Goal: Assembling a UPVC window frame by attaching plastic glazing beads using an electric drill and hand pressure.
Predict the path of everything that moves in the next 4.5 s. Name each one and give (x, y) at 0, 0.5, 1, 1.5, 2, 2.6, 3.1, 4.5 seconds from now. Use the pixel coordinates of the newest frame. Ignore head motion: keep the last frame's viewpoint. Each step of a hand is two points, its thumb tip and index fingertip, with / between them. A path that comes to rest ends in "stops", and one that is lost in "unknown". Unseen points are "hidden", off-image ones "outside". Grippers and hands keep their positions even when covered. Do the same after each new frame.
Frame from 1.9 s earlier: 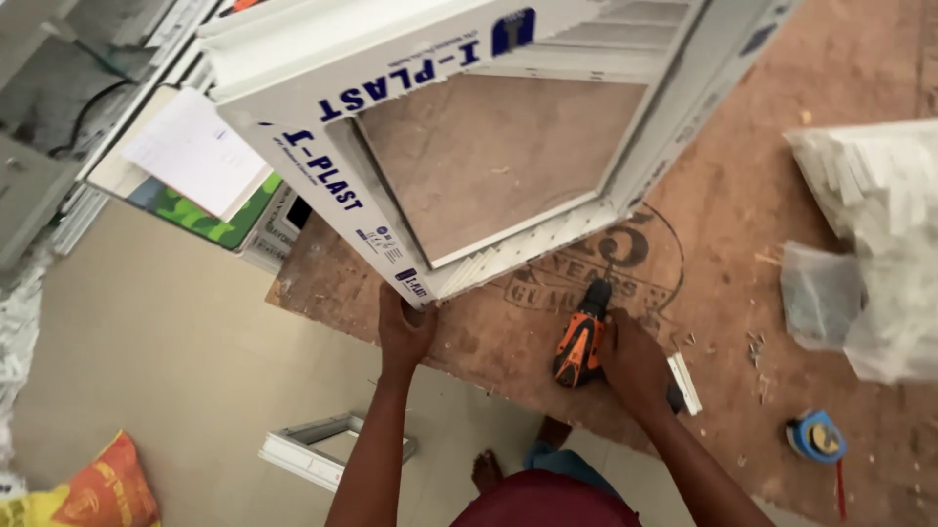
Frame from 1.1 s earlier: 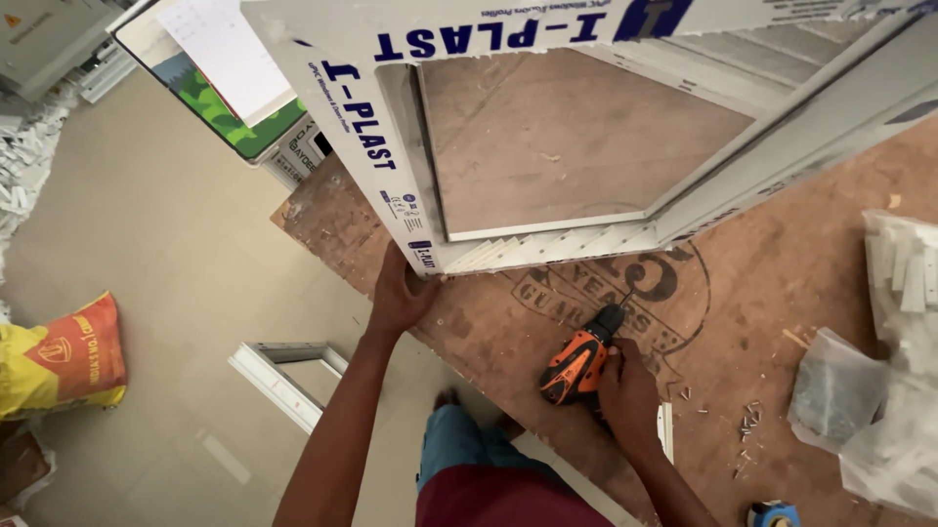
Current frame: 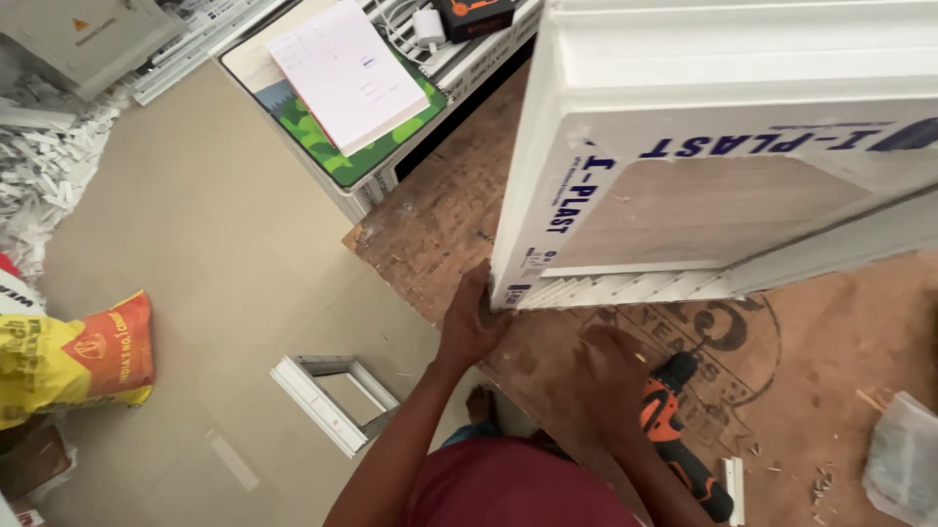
small yellow pencil: (633, 353) (570, 307) (572, 312) (572, 309) (573, 307) (576, 306) (575, 306) (627, 373)
right hand: (584, 358)/(590, 346) (518, 314)/(520, 302) (524, 316)/(524, 306) (527, 315)/(525, 307) (529, 314)/(527, 305) (530, 314)/(530, 305) (531, 315)/(530, 305) (615, 358)/(613, 345)

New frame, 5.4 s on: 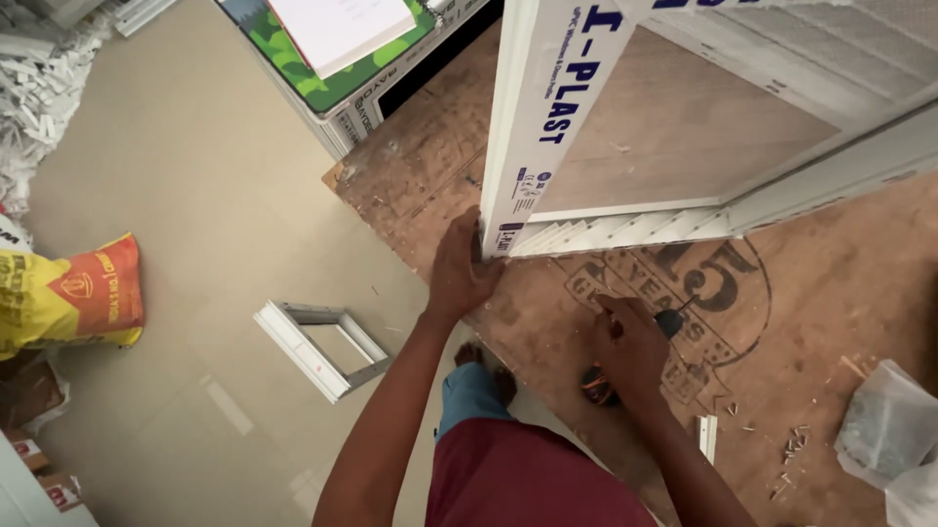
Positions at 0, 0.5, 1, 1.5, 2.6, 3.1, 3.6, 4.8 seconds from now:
small yellow pencil: (611, 322) (606, 327) (607, 325) (603, 325) (567, 261) (569, 259) (567, 259) (546, 320)
right hand: (604, 315)/(602, 299) (596, 320)/(594, 305) (596, 314)/(594, 303) (592, 313)/(590, 302) (538, 269)/(520, 259) (533, 266)/(525, 257) (524, 266)/(521, 254) (528, 315)/(529, 301)

